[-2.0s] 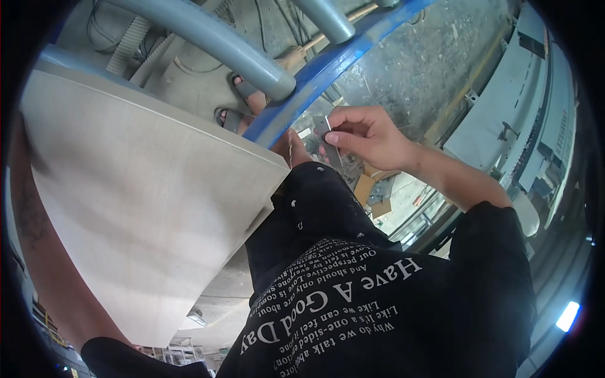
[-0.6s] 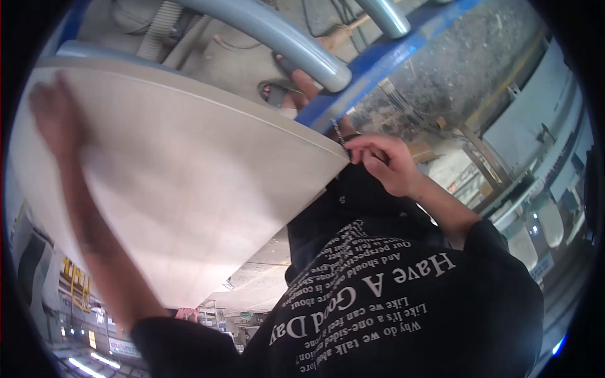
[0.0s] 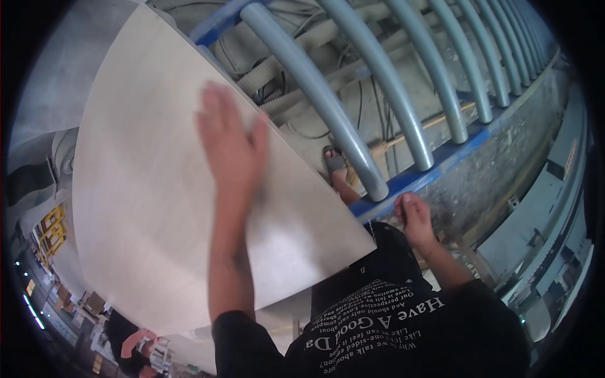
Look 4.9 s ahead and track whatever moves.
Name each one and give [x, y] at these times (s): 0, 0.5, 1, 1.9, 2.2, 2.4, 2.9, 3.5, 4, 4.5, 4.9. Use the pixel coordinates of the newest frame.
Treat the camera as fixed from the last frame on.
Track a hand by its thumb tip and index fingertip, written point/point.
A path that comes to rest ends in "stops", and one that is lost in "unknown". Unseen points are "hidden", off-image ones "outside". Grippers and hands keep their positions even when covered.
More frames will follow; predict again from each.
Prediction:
metal utility knife blade: [358, 202] [345, 169] [257, 111] [217, 79] [217, 83] [217, 80] [214, 83] [216, 82] [216, 82] [215, 82] [212, 88]
left hand: [261, 117]/[224, 89] [331, 212]/[314, 185] [233, 124]/[247, 127] [209, 85]/[204, 86] [211, 86]/[201, 99] [209, 84]/[198, 98] [201, 87]/[190, 107] [205, 87]/[191, 105] [204, 90]/[190, 107] [199, 87]/[189, 101] [202, 94]/[195, 105]
right hand: [404, 197]/[395, 206] [365, 139]/[363, 144] [271, 101]/[266, 104] [221, 67]/[218, 70] [223, 74]/[225, 76] [226, 69]/[228, 69] [223, 69]/[227, 70] [225, 67]/[230, 68] [223, 67]/[229, 66] [225, 70]/[228, 70] [222, 82]/[218, 79]

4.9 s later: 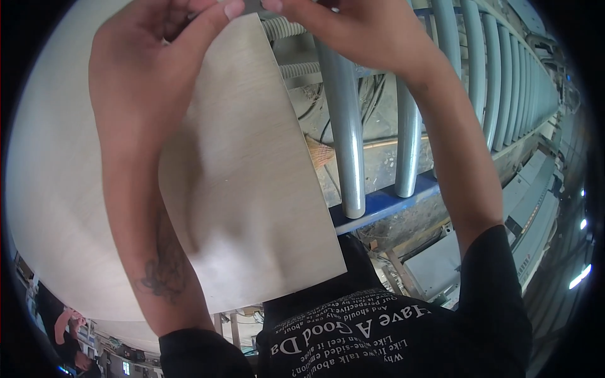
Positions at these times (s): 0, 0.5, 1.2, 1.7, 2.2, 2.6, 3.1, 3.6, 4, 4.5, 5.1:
metal utility knife blade: [252, 6] [291, 285] [249, 342] outside outside [269, 350] [392, 121] outside outside outside outside
left hand: [232, 7]/[204, 21] [274, 285]/[266, 290] [233, 356]/[223, 356] outside outside [258, 369]/[244, 370] [224, 237]/[180, 240] [196, 165]/[145, 197] [186, 181]/[140, 213] [177, 188]/[136, 216] [178, 187]/[135, 216]
right hand: [276, 5]/outside [320, 284]/[315, 278] [442, 302]/[436, 289] [406, 319]/[422, 292] outside [284, 331]/[286, 323] [395, 141]/[390, 117] outside outside outside outside

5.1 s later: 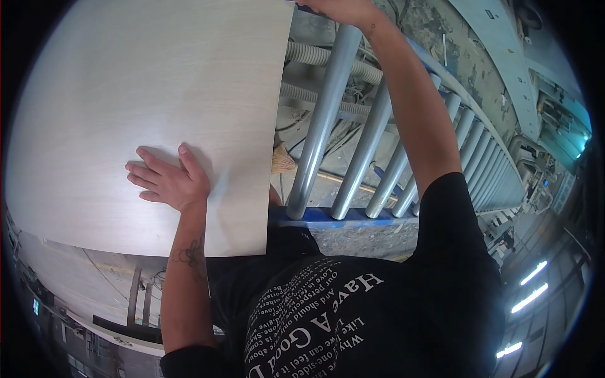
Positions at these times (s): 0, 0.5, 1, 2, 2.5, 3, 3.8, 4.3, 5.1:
metal utility knife blade: outside [287, 3] [286, 5] [285, 9] [301, 83] [259, 170] [223, 265] [188, 287] [285, 266]
right hand: outside/[303, 6] outside/[305, 8] outside/[303, 7] [292, 7]/[300, 13] [303, 77]/[301, 87] [297, 193]/[294, 197] [229, 270]/[230, 260] outside outside

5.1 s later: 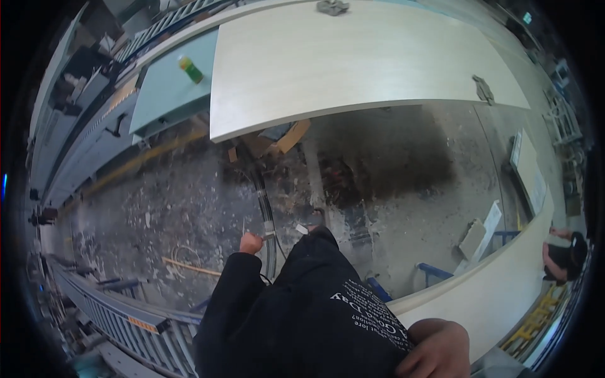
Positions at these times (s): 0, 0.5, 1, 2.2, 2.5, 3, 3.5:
metal utility knife blade: [268, 237] [284, 205] hidden [160, 122] [185, 93] [171, 154] [169, 139]
gray cloth rag: [483, 90] [483, 90] [483, 90] [366, 88] [365, 90] [355, 86] [329, 92]
left hand: [263, 237]/[259, 241] [277, 208]/[275, 213] [274, 218]/[270, 218] [167, 108]/[168, 119] [180, 96]/[188, 99] [172, 160]/[177, 160] [168, 143]/[171, 144]
right hand: outside [489, 308]/[427, 326] [482, 113]/[462, 103] [370, 74]/[360, 80] [365, 76]/[360, 83] [350, 77]/[351, 83] [321, 88]/[328, 91]

